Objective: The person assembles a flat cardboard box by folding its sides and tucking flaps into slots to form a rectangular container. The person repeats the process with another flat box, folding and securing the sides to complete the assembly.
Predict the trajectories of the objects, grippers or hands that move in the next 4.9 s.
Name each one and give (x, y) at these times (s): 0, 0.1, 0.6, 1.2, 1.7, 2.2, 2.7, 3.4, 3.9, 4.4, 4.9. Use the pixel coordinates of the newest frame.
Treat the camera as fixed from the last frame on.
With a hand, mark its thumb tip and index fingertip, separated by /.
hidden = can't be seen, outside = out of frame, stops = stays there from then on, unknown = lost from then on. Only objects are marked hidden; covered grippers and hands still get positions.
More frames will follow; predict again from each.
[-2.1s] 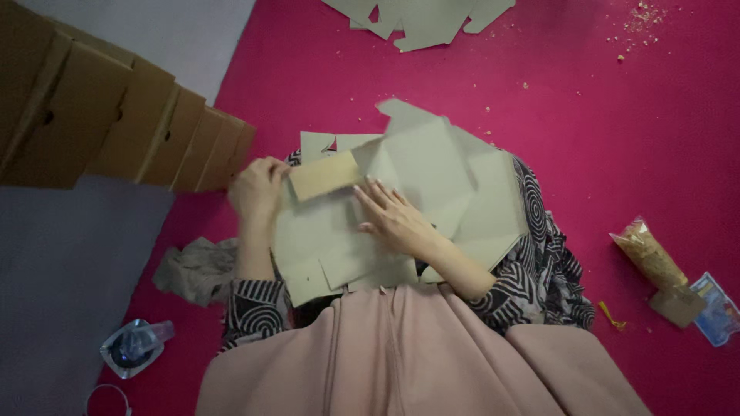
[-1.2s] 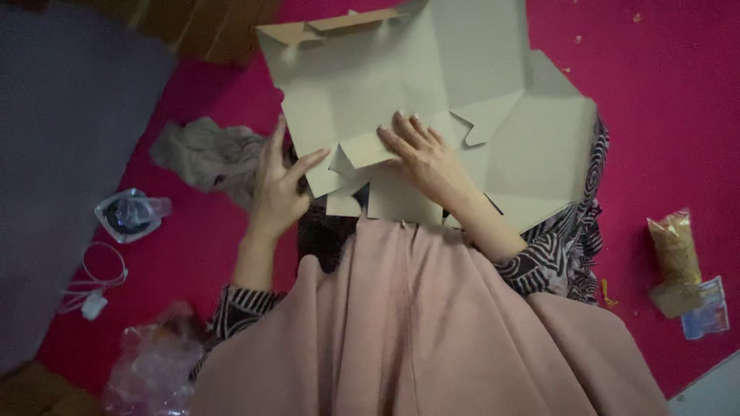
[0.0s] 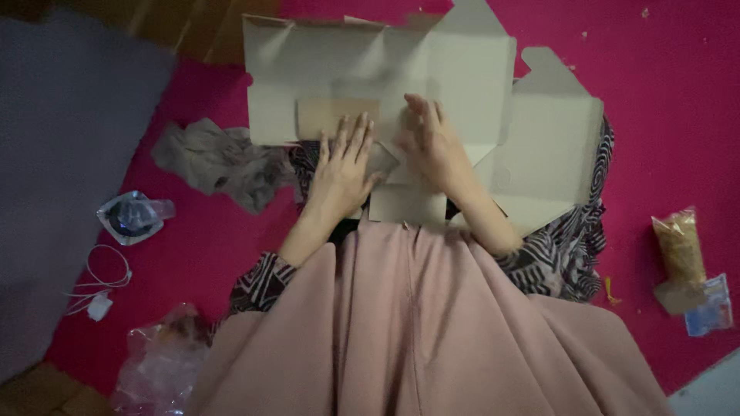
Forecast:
brown foldable cardboard box: (382, 81) (380, 82) (379, 81) (377, 80) (374, 82) (372, 77) (371, 75) (350, 49) (346, 60) (365, 66) (387, 88)
left hand: (382, 177)/(369, 122) (382, 176)/(370, 120) (379, 173)/(370, 120) (387, 170)/(395, 133) (381, 169)/(391, 132) (380, 170)/(391, 131) (381, 169)/(392, 131) (416, 190)/(419, 147) (388, 186)/(376, 168) (389, 177)/(388, 165) (387, 174)/(371, 149)
right hand: (400, 143)/(410, 94) (412, 177)/(415, 110) (406, 144)/(420, 95) (428, 146)/(472, 80) (472, 160)/(465, 128) (433, 131)/(504, 76) (481, 127)/(536, 67) (437, 134)/(442, 123) (429, 153)/(424, 122) (435, 165)/(420, 150) (416, 163)/(430, 151)

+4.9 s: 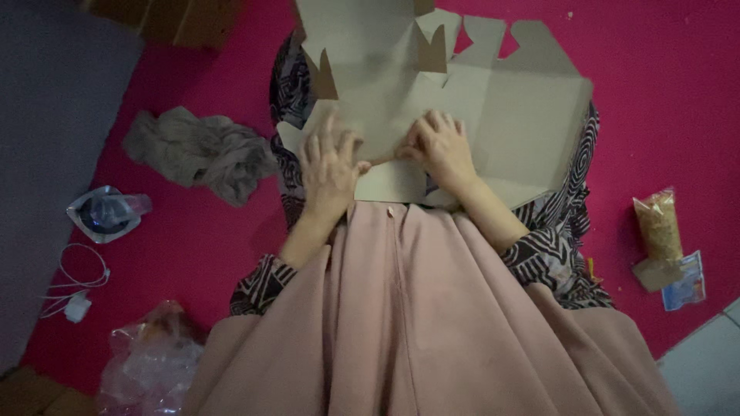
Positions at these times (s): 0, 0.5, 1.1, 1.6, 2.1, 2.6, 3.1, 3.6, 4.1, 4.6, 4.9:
brown foldable cardboard box: (368, 75) (369, 75) (367, 57) (353, 63) (369, 82) (384, 90) (410, 96) (370, 103) (374, 91) (355, 96) (349, 75)
left hand: (371, 165)/(353, 139) (352, 168)/(349, 120) (325, 110)/(319, 102) (220, 40)/(242, 2) (330, 32)/outside (357, 80)/(306, 8) (364, 156)/(330, 27) (413, 160)/(406, 113) (349, 116)/(357, 103) (396, 168)/(369, 124) (373, 93)/(349, 68)
right hand: (400, 152)/(414, 140) (421, 162)/(419, 130) (375, 147)/(364, 100) (409, 163)/(381, 140) (388, 202)/(370, 146) (418, 110)/(434, 82) (497, 44)/(517, 8) (417, 113)/(417, 101) (445, 85)/(508, 47) (434, 109)/(428, 87) (427, 116)/(456, 82)

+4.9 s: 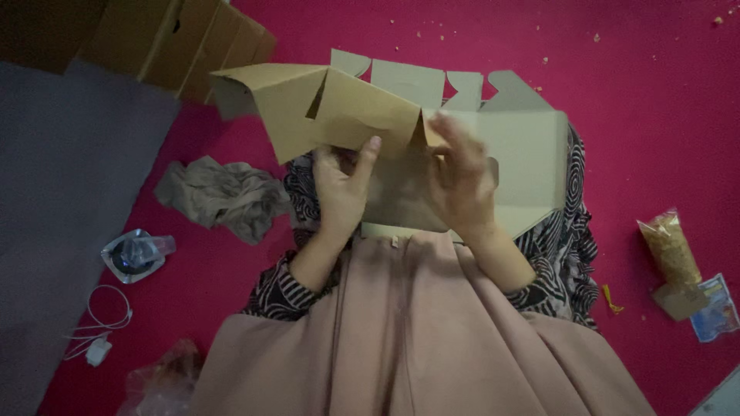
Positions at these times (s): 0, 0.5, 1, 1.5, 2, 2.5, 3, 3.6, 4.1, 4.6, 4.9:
brown foldable cardboard box: (353, 127) (358, 140) (359, 140) (361, 146) (363, 136) (376, 134) (385, 143) (449, 95) (448, 129) (413, 133) (402, 136)
left hand: (375, 141)/(353, 121) (399, 153)/(399, 144) (393, 155)/(394, 153) (397, 163)/(401, 163) (398, 157)/(399, 150) (415, 160)/(411, 174) (421, 190)/(421, 168) (423, 162)/(436, 139) (408, 158)/(423, 142) (390, 155)/(387, 140) (374, 157)/(378, 144)
right hand: (423, 159)/(445, 130) (426, 160)/(421, 155) (424, 165)/(414, 153) (417, 165)/(417, 160) (422, 168)/(422, 153) (437, 180)/(437, 168) (451, 174)/(446, 159) (434, 183)/(438, 174) (448, 173)/(457, 151) (460, 171)/(504, 113) (447, 177)/(455, 159)

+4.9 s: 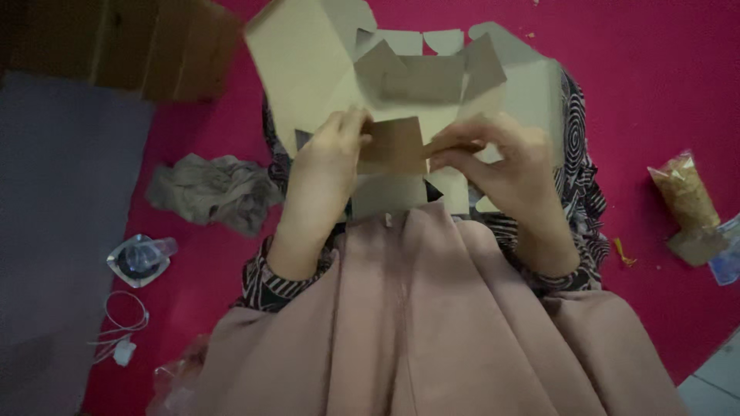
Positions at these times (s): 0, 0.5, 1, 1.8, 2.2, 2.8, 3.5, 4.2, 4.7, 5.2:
brown foldable cardboard box: (387, 110) (378, 113) (381, 114) (385, 112) (388, 111) (389, 130) (388, 116) (409, 79) (362, 80) (353, 92)
left hand: (361, 136)/(363, 121) (368, 144)/(378, 129) (376, 131)/(372, 115) (380, 137)/(383, 114) (377, 139)/(380, 121) (383, 144)/(353, 93) (404, 154)/(339, 87) (339, 114)/(345, 102) (360, 104)/(394, 88) (363, 87)/(369, 80)
right hand: (439, 149)/(445, 128) (413, 139)/(409, 124) (421, 136)/(425, 124) (412, 147)/(402, 127) (404, 158)/(405, 127) (429, 123)/(435, 113) (407, 137)/(416, 103) (497, 66)/(510, 4) (453, 96)/(445, 56) (413, 153)/(417, 125)

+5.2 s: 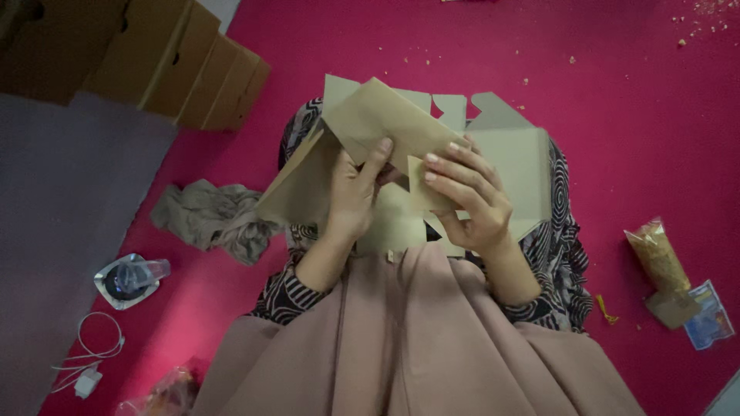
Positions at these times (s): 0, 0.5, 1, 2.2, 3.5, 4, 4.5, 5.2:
brown foldable cardboard box: (376, 144) (377, 126) (371, 138) (347, 120) (432, 173) (428, 180) (427, 186) (427, 188)
left hand: (383, 141)/(387, 136) (395, 154)/(392, 141) (391, 148)/(391, 133) (414, 177)/(413, 156) (409, 200)/(428, 179) (407, 206)/(425, 185) (417, 209)/(426, 179) (417, 212)/(432, 175)
right hand: (426, 200)/(432, 176) (422, 184)/(425, 163) (432, 184)/(428, 169) (401, 182)/(431, 156) (471, 186)/(462, 174) (450, 190)/(441, 182) (439, 203)/(445, 182) (432, 244)/(425, 232)

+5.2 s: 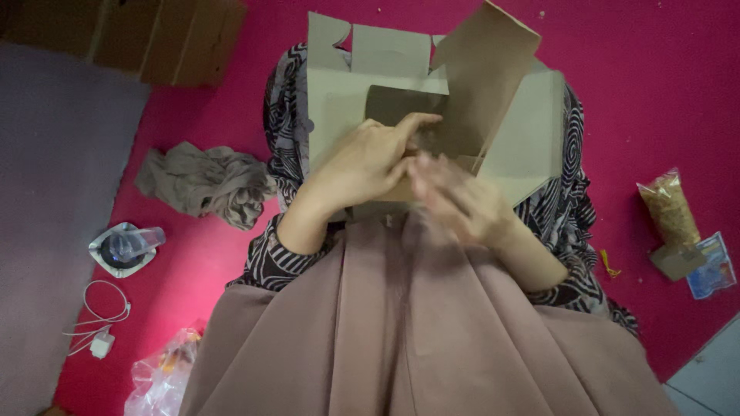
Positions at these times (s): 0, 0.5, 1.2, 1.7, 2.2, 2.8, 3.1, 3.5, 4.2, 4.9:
brown foldable cardboard box: (430, 133) (427, 134) (418, 102) (387, 69) (401, 100) (406, 100) (418, 105) (432, 107) (428, 94) (409, 99)
left hand: (419, 162)/(437, 117) (439, 165)/(445, 154) (302, 136)/(372, 90) (315, 167)/(336, 96) (363, 196)/(337, 31) (392, 194)/(359, 35) (407, 199)/(383, 45) (405, 200)/(387, 46) (413, 194)/(380, 38) (380, 117)/(376, 61)
right hand: (435, 198)/(428, 186) (481, 152)/(498, 110) (474, 162)/(510, 110) (469, 173)/(472, 89) (477, 62)/(447, 45) (445, 104)/(415, 63) (460, 86)/(445, 44) (583, 80)/(525, 75) (485, 131)/(457, 70) (515, 118)/(478, 46)

